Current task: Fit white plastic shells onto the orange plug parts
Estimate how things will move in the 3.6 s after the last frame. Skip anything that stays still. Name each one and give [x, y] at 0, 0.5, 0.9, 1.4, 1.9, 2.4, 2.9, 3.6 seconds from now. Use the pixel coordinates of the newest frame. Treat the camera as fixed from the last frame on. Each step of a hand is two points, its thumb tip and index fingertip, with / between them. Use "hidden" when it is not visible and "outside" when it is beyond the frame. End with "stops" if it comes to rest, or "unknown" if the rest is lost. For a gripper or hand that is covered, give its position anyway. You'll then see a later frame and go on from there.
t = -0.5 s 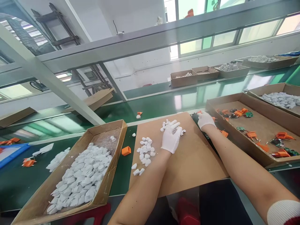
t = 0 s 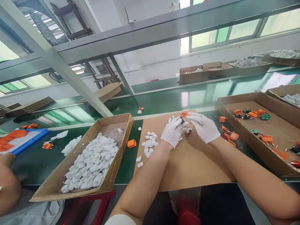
orange plug with wired circuit board: [184, 116] [179, 121] [181, 118] [188, 122] [188, 124] [188, 125] [189, 126] [185, 126]
white plastic shell: hidden [194, 119] [200, 126] [192, 120] hidden hidden hidden hidden
left hand: [181, 119]/[182, 118] [179, 117]/[178, 119] [178, 119]/[178, 115] [186, 121]/[189, 118] [187, 122]/[189, 119] [183, 121]/[184, 118] [185, 123]/[187, 122] [183, 120]/[187, 118]
right hand: [190, 120]/[185, 116] [195, 113]/[191, 113] [195, 113]/[191, 116] [191, 117]/[188, 117] [189, 119]/[185, 117] [187, 123]/[182, 117] [187, 122]/[184, 120] [189, 123]/[186, 109]

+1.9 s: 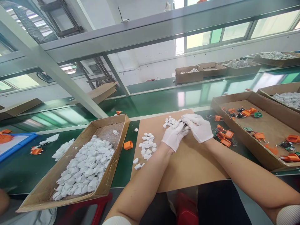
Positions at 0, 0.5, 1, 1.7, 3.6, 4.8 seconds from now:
orange plug with wired circuit board: [185, 124] [185, 125] [185, 126] [182, 126] [186, 118] [186, 116]
left hand: [183, 122]/[186, 119] [179, 121]/[180, 119] [182, 124]/[184, 122] [179, 120]/[183, 118] [178, 118]/[182, 120] [183, 122]/[184, 122]
right hand: [185, 119]/[181, 117] [183, 124]/[178, 117] [183, 122]/[180, 120] [185, 123]/[183, 109] [177, 130]/[189, 107] [178, 128]/[177, 118]

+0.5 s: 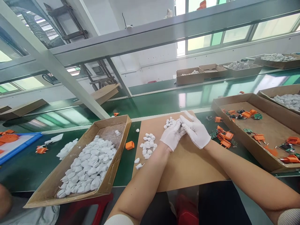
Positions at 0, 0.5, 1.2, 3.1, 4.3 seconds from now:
orange plug with wired circuit board: [185, 126] [186, 127] [183, 127] [187, 119] [187, 117]
right hand: [184, 124]/[179, 118] [184, 123]/[181, 121] [186, 124]/[183, 110] [178, 131]/[189, 108] [179, 129]/[178, 119]

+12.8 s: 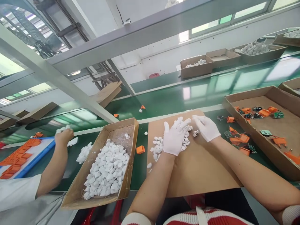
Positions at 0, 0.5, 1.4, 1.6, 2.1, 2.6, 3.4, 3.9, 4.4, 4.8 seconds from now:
orange plug with wired circuit board: [230, 119] [230, 119] [230, 119] [230, 119] [230, 119] [213, 122] [189, 127] [188, 130] [190, 132] [187, 129]
left hand: [167, 121]/[185, 117] [171, 123]/[175, 116] [175, 126]/[175, 122] [185, 127]/[186, 123] [189, 130]/[190, 123] [187, 129]/[186, 123] [181, 125]/[182, 121] [182, 127]/[181, 120] [182, 126]/[183, 121] [185, 128]/[186, 123]
right hand: [192, 121]/[190, 121] [191, 125]/[193, 121] [196, 123]/[193, 122] [191, 122]/[189, 124] [188, 124]/[181, 126] [214, 117]/[217, 115] [195, 122]/[192, 118] [198, 119]/[197, 116] [195, 124]/[196, 120] [194, 125]/[192, 121]

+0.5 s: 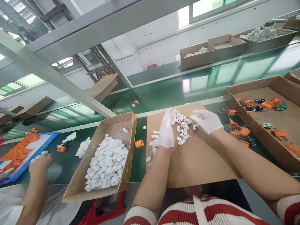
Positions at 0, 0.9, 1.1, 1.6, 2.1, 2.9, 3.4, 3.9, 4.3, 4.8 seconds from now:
orange plug with wired circuit board: [231, 112] [231, 112] [231, 112] [231, 112] [213, 116] [188, 120] [188, 123] [189, 126] [187, 123] [186, 122]
white plastic shell: hidden hidden hidden hidden hidden hidden [196, 115] [197, 120] [193, 121] [190, 122]
left hand: [170, 116]/[174, 109] [174, 119]/[174, 115] [184, 120]/[185, 116] [189, 124]/[190, 116] [187, 123]/[186, 116] [181, 119]/[182, 115] [181, 120]/[180, 113] [182, 120]/[182, 114] [185, 122]/[186, 116] [187, 123]/[190, 117]
right hand: [191, 118]/[192, 114] [195, 116]/[192, 115] [191, 115]/[189, 117] [187, 117]/[181, 120] [215, 110]/[218, 108] [195, 116]/[192, 111] [198, 112]/[198, 109] [195, 118]/[196, 114] [194, 118]/[192, 114] [191, 123]/[186, 120]

